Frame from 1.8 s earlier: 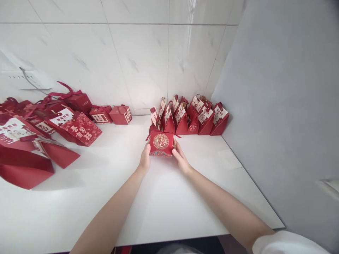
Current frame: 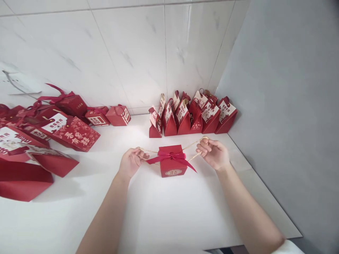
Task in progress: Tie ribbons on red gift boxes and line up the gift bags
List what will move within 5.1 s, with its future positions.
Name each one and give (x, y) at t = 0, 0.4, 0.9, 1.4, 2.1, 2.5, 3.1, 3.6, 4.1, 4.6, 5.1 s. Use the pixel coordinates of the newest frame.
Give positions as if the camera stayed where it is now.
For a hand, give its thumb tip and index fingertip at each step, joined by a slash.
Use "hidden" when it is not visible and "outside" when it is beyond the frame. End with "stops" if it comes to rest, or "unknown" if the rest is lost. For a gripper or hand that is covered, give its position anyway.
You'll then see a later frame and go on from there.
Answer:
red gift box with gold medallion and gold rope handles: (173, 161) (170, 151) (164, 155) (165, 156) (166, 154) (168, 156) (169, 154) (162, 146) (159, 146) (158, 145) (165, 149)
left hand: (140, 150)/(138, 155) (128, 147)/(126, 150) (137, 146)/(137, 146) (163, 171)/(159, 147) (160, 160)/(153, 143) (161, 164)/(157, 144) (164, 167)/(156, 144) (159, 158)/(148, 141) (160, 160)/(147, 142) (159, 159)/(144, 140) (154, 149)/(158, 145)
right hand: (207, 142)/(206, 142) (218, 136)/(208, 130) (198, 139)/(195, 135) (173, 171)/(174, 143) (185, 148)/(183, 153) (183, 151)/(183, 154) (183, 162)/(181, 152) (167, 175)/(160, 171) (180, 176)/(173, 172) (180, 163)/(174, 161) (177, 154)/(175, 139)

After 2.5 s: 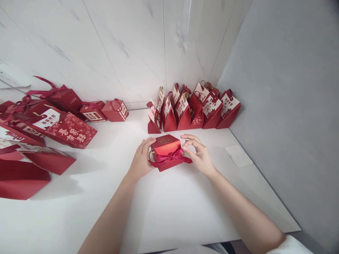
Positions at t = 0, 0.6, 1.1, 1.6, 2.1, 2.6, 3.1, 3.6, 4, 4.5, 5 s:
red gift box with gold medallion and gold rope handles: (167, 152) (169, 150) (161, 143) (158, 142) (157, 141) (164, 146) (166, 147) (171, 143) (166, 144) (165, 144) (167, 142)
left hand: (161, 161)/(156, 140) (164, 164)/(155, 141) (158, 155)/(146, 138) (159, 157)/(145, 138) (158, 156)/(142, 137) (153, 146)/(157, 141) (154, 148)/(158, 141) (165, 154)/(158, 141) (158, 152)/(159, 139) (155, 151)/(159, 140) (156, 150)/(156, 140)
right hand: (183, 147)/(183, 150) (183, 159)/(181, 149) (166, 172)/(159, 168) (180, 174)/(173, 170) (180, 161)/(173, 158) (177, 151)/(174, 135) (177, 149)/(171, 139) (174, 154)/(188, 132) (179, 149)/(172, 139) (178, 150)/(172, 140) (177, 150)/(179, 135)

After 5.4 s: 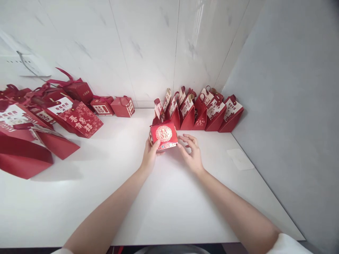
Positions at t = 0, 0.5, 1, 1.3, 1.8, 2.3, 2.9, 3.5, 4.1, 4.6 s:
red gift box with gold medallion and gold rope handles: (164, 136) (167, 140) (170, 138) (170, 140) (164, 136) (169, 139) (170, 141) (172, 146) (165, 140) (163, 138)
left hand: (160, 140)/(157, 134) (154, 138)/(163, 137) (161, 140)/(163, 139) (155, 137)/(172, 146) (150, 138)/(171, 145) (152, 138)/(175, 147) (168, 154)/(167, 140) (171, 161)/(163, 135) (157, 144)/(161, 137) (148, 136)/(164, 138)
right hand: (179, 145)/(181, 134) (177, 146)/(174, 132) (183, 139)/(176, 133) (188, 136)/(175, 137) (178, 144)/(172, 142) (178, 145)/(174, 149) (194, 135)/(181, 136) (185, 140)/(180, 135) (187, 137)/(184, 132) (180, 144)/(173, 142)

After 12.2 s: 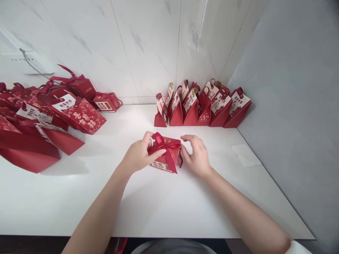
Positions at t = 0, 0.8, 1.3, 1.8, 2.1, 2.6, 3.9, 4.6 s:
left hand: (162, 150)/(157, 139) (163, 147)/(169, 141) (165, 148)/(170, 144) (162, 144)/(164, 138) (157, 138)/(159, 131) (155, 137)/(153, 143) (168, 145)/(162, 140) (152, 133)/(158, 141)
right hand: (183, 145)/(181, 139) (177, 148)/(176, 142) (179, 145)/(176, 135) (180, 146)/(176, 136) (176, 160)/(173, 143) (170, 161)/(166, 154) (179, 151)/(173, 138) (181, 148)/(173, 140)

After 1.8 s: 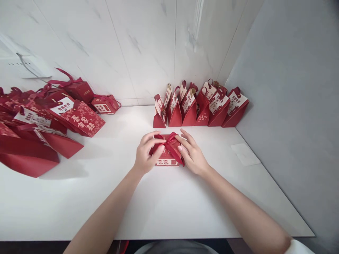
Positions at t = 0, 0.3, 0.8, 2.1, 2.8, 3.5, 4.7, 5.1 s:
red gift box with white double-happiness label and red bow: (168, 150) (166, 150) (165, 151) (165, 154) (165, 154) (165, 147) (170, 143) (170, 139)
left hand: (161, 145)/(163, 139) (157, 139)/(158, 133) (154, 138)/(153, 145) (167, 147)/(161, 142) (151, 135)/(157, 142) (147, 150)/(159, 136) unknown
right hand: (179, 147)/(175, 136) (175, 161)/(173, 144) (170, 162)/(166, 155) (179, 152)/(172, 139) (180, 149)/(173, 141) (171, 162)/(184, 129) (174, 155)/(180, 129) (180, 143)/(174, 133)

